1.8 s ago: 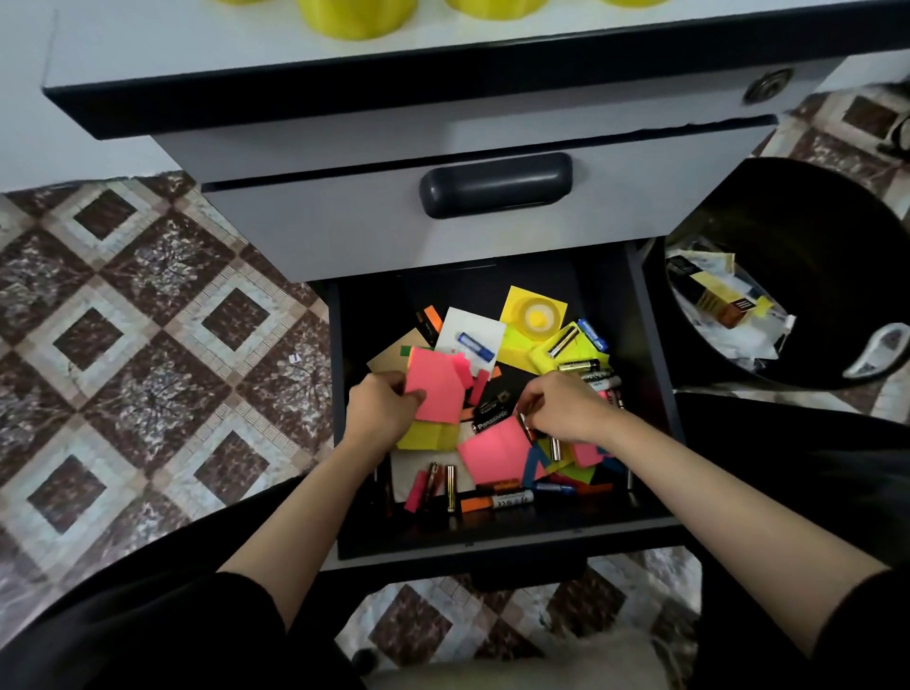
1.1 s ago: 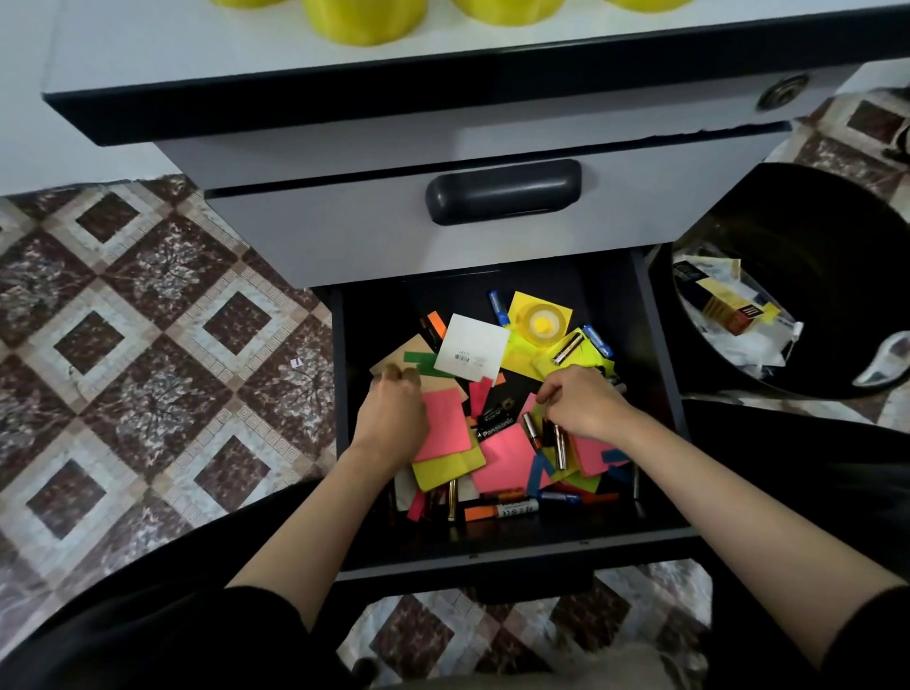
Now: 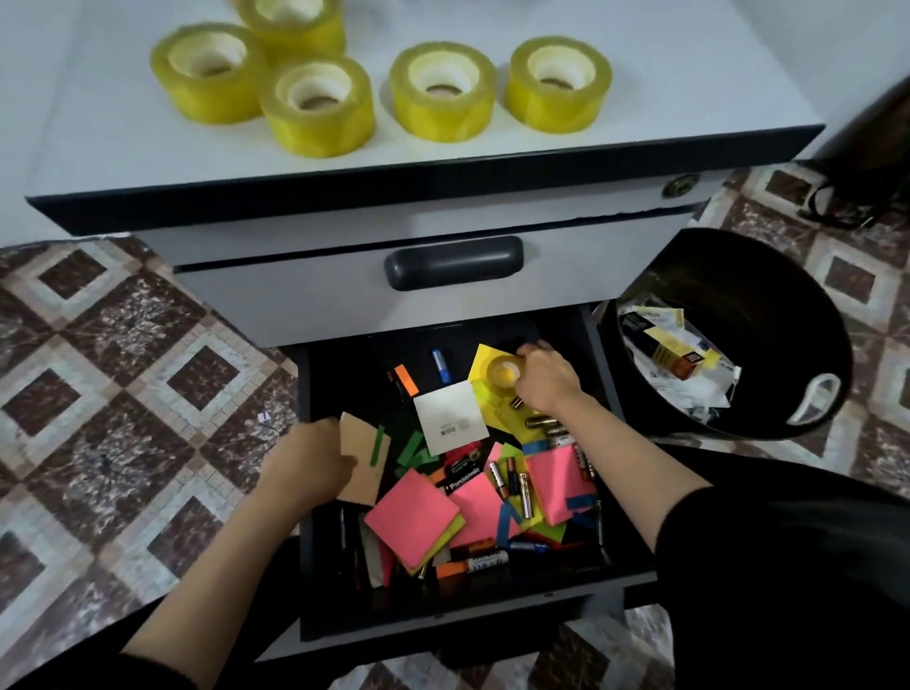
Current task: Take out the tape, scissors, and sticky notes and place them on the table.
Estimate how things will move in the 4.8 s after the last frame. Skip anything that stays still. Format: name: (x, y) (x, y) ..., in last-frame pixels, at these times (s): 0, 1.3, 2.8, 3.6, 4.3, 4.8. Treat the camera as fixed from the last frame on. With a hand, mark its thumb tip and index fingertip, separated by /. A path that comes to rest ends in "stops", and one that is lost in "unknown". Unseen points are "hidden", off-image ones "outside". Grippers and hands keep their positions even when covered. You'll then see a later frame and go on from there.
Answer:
peach sticky note pad: (355, 458) (423, 457) outside (753, 71) (725, 100) (725, 100)
large yellow sticky note pad: (496, 373) (531, 390) outside outside (891, 13) (710, 47)
left hand: (346, 448)/(331, 431) (384, 473)/(388, 460) (689, 32)/(731, 5) (728, 127)/outside (660, 117)/outside outside
right hand: (522, 376)/(521, 350) (568, 374)/(566, 378) outside outside outside (798, 66)/(828, 48)

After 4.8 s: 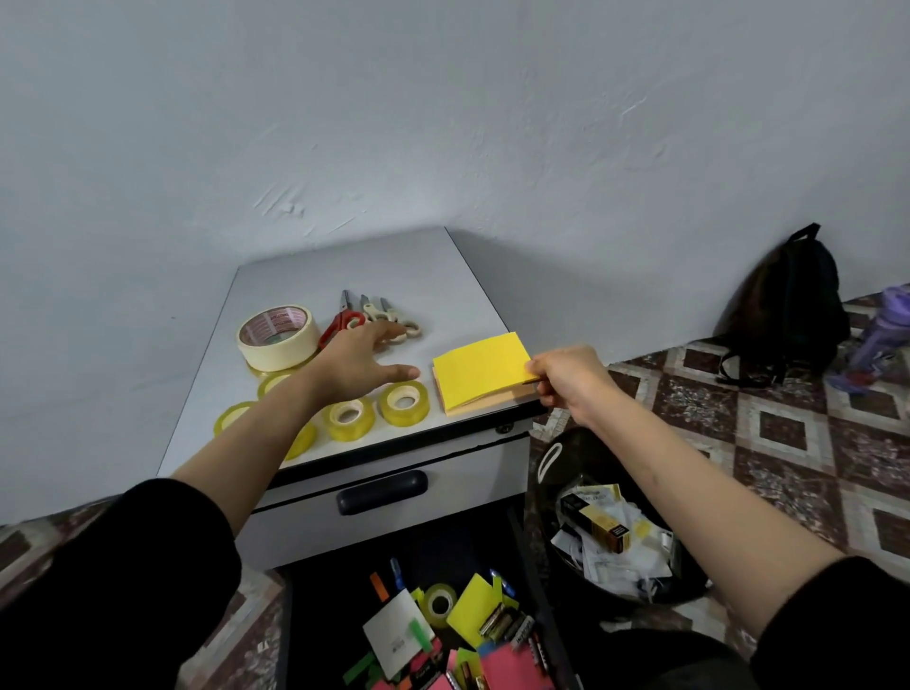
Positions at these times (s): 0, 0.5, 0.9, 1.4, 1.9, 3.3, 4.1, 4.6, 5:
white lined notepad: outside outside outside outside outside (362, 661) (358, 675) (360, 680) (359, 682)
square pink sticky note pad: (512, 670) (512, 670) (512, 670) (512, 670) (512, 670) (512, 670) outside outside outside
left hand: (420, 369)/(407, 324) (403, 380)/(391, 334) (390, 417)/(384, 409) (299, 683)/outside outside (332, 648)/(339, 641) (329, 656)/(337, 644) stops
right hand: (529, 371)/(529, 369) (526, 373)/(534, 374) (536, 376)/(535, 379) (448, 596)/(443, 606) (481, 633)/(468, 641) (487, 631)/(476, 629) (496, 640)/(511, 621) (504, 689)/outside outside

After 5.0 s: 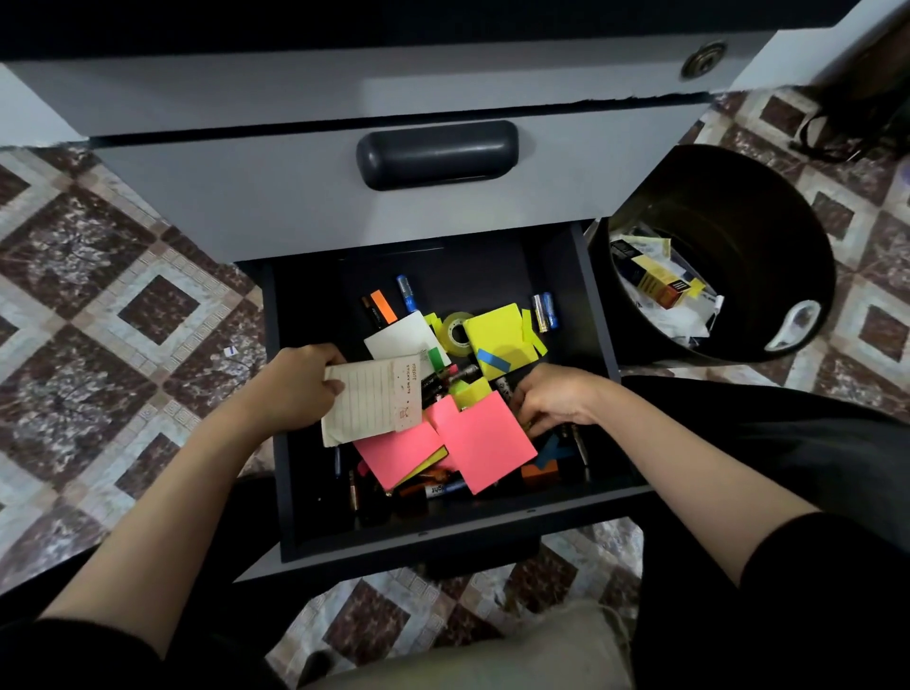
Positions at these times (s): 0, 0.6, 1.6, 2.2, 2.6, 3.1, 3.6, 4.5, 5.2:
white lined notepad: (373, 400) (380, 375) (540, 302) outside outside outside outside outside outside
lime green sticky note pad: (473, 393) (529, 377) (704, 301) outside outside (900, 268) outside outside outside
left hand: (337, 374)/(343, 364) (357, 352)/(354, 351) (453, 281)/(475, 304) outside outside outside outside outside outside
right hand: (523, 425)/(508, 423) (553, 374)/(540, 359) (746, 301)/(777, 302) outside outside outside outside outside outside

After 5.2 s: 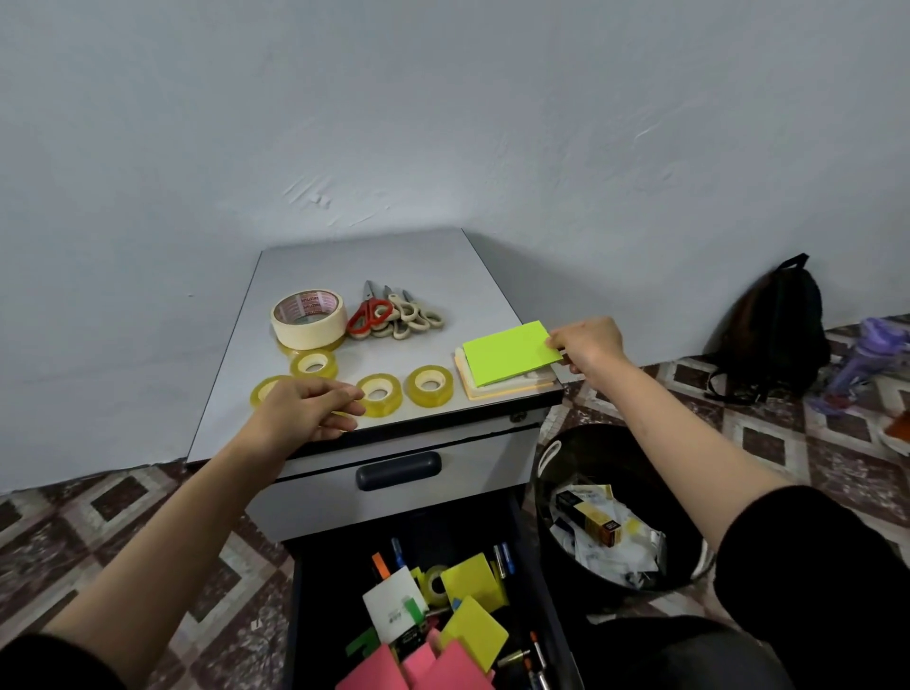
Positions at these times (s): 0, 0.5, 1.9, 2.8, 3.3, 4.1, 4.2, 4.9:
lime green sticky note pad: (512, 353) (495, 375) stops
large light pink sticky note pad: (419, 662) (419, 662) (419, 662) (419, 662) (448, 679) (458, 618) (460, 608) (478, 577)
square pink sticky note pad: (454, 670) (454, 670) (454, 670) outside outside outside stops
square yellow sticky note pad: (472, 633) (472, 633) (472, 633) outside outside (384, 629) (383, 616) (379, 619)
left hand: (352, 385)/(363, 395) (342, 417)/(359, 430) (361, 633)/(369, 649) (356, 671)/(407, 660) (375, 677)/(397, 670) (356, 623)/(355, 629) (352, 612)/(353, 615) (374, 629)/(372, 593)
right hand: (545, 346)/(548, 345) (551, 368)/(553, 368) (478, 634)/(483, 631) (441, 677)/(392, 676) (462, 663)/(463, 648) (476, 613)/(465, 613) (482, 604)/(474, 609) (495, 575)/(487, 570)

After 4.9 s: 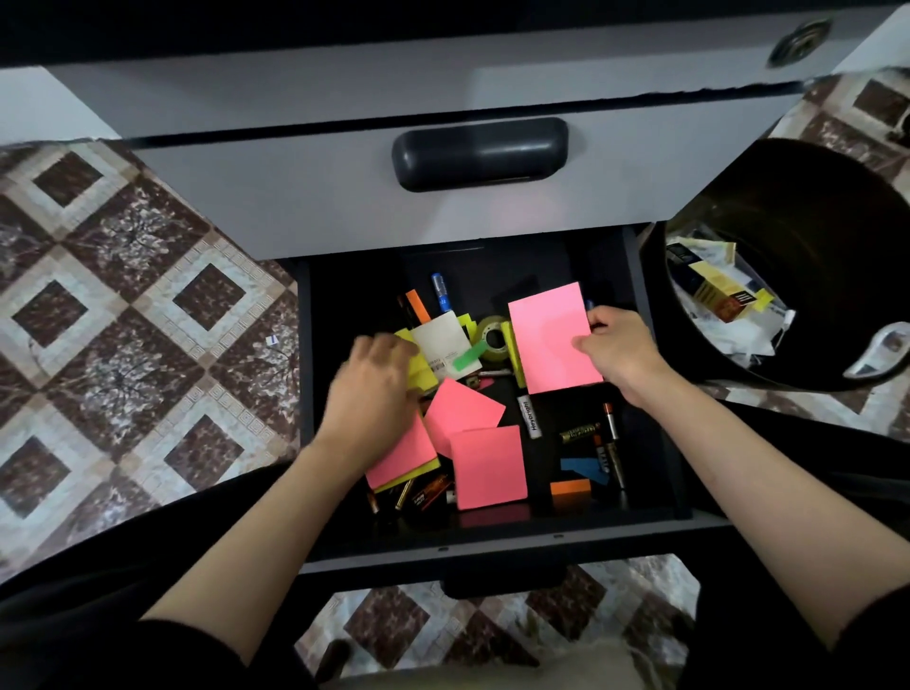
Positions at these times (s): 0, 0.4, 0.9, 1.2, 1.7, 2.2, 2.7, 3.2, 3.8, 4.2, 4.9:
large light pink sticky note pad: (555, 339) (570, 334) (571, 334) (563, 319) (691, 344) outside outside outside outside outside outside
square pink sticky note pad: (459, 413) (473, 421) (462, 402) (434, 357) (369, 443) (476, 493) hidden hidden hidden hidden outside
square yellow sticky note pad: (415, 363) (376, 362) stops
left hand: (414, 382)/(410, 341) (468, 424)/(463, 376) (435, 371)/(433, 364) (399, 363)/(393, 355) (323, 359)/(347, 354) (460, 460)/(452, 390) (596, 178)/(597, 103) unknown
right hand: (579, 339)/(568, 332) (596, 330)/(584, 326) (594, 328)/(584, 325) (590, 310)/(581, 304) (729, 358)/(700, 334) outside outside outside outside outside outside

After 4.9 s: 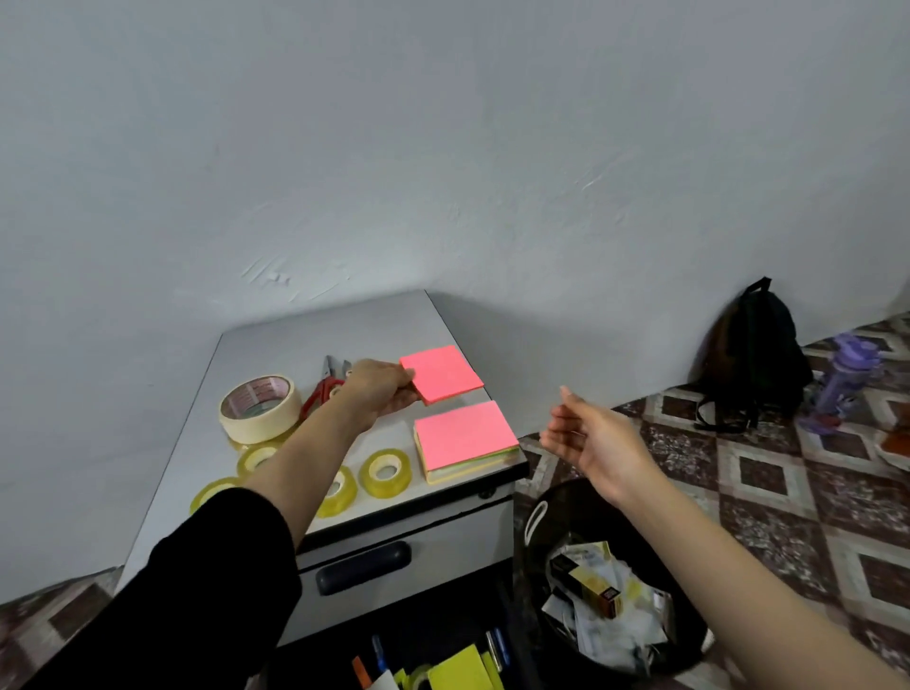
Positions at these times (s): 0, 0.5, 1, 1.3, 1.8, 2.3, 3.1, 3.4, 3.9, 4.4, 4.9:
square pink sticky note pad: outside outside outside outside outside outside outside outside (326, 680) (342, 653) (387, 503)
square pink sticky note pad: (441, 374) (453, 393) stops
square pink sticky note pad: outside outside outside outside outside outside outside outside (437, 658) (496, 603) (536, 537)
left hand: (413, 373)/(416, 378) (421, 393)/(419, 394) (402, 429)/(404, 436) outside outside outside outside outside outside/(310, 688) (321, 626)/(342, 629) (360, 503)/(373, 502)
right hand: (558, 388)/(552, 411) (576, 419)/(567, 439) (513, 476)/(514, 497) (444, 606)/(448, 637) outside outside outside outside (448, 677)/(447, 659) (509, 615)/(501, 602) (551, 540)/(543, 540)

